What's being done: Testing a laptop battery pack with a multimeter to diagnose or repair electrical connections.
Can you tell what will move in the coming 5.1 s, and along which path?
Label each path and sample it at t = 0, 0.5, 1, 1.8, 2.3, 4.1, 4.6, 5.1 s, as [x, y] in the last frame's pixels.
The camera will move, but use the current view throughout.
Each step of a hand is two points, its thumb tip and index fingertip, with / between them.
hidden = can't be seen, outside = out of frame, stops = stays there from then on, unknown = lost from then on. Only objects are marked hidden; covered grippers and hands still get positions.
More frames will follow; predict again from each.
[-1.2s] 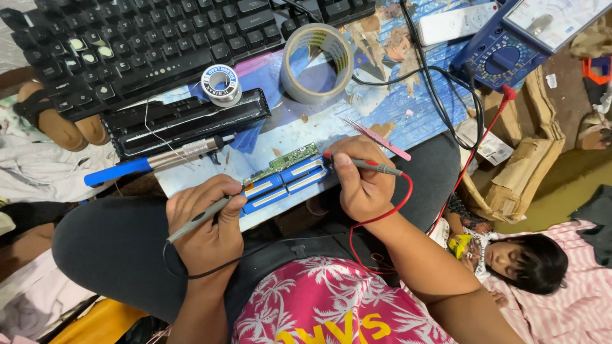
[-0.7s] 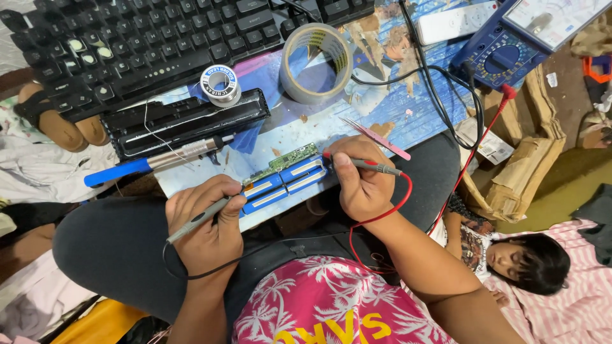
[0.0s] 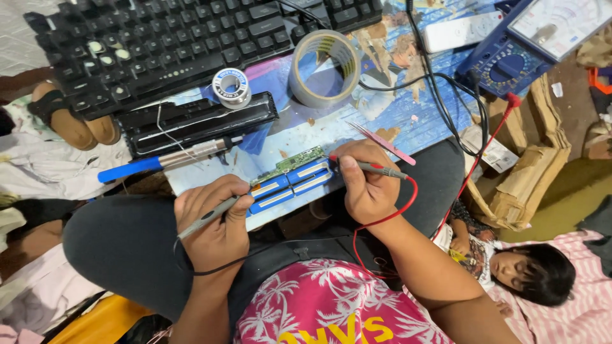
red-tipped multimeter probe: [371, 168] [368, 169] [367, 168] [368, 167] [386, 155] [170, 214] [183, 204] [196, 195]
black-tipped multimeter probe: [209, 218] [210, 217] [210, 218] [210, 217] [216, 229] hidden hidden [180, 228]
left hand: [253, 193]/[247, 190] [252, 192]/[248, 188] [251, 192]/[249, 188] [251, 192]/[248, 189] [236, 206]/[237, 193] [198, 231]/[189, 228] unknown
right hand: [346, 155]/[339, 159] [345, 155]/[338, 162] [345, 154]/[340, 162] [348, 153]/[340, 160] [367, 143]/[357, 137] unknown

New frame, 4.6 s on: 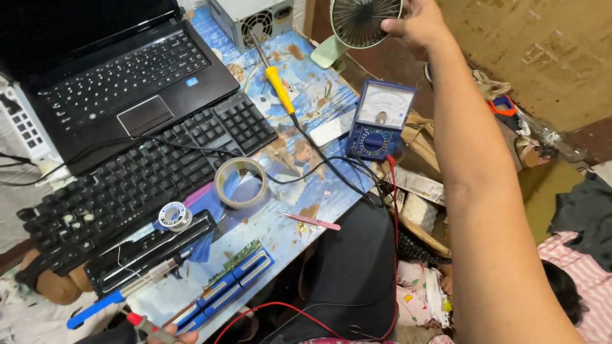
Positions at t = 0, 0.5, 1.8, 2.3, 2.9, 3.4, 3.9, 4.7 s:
red-tipped multimeter probe: [152, 338] [163, 324] [322, 305] [300, 258] stops
blue battery cell pack with circuit board: [225, 289] [225, 289] [225, 289] [210, 315] [217, 317] [218, 316] [213, 318] [212, 312]
right hand: [381, 24]/outside [483, 55]/[491, 39] [305, 307]/[293, 308] [277, 277]/[279, 253] [275, 278]/[278, 260] [276, 277]/[279, 259] [275, 275]/[277, 256] [273, 274]/[274, 257]

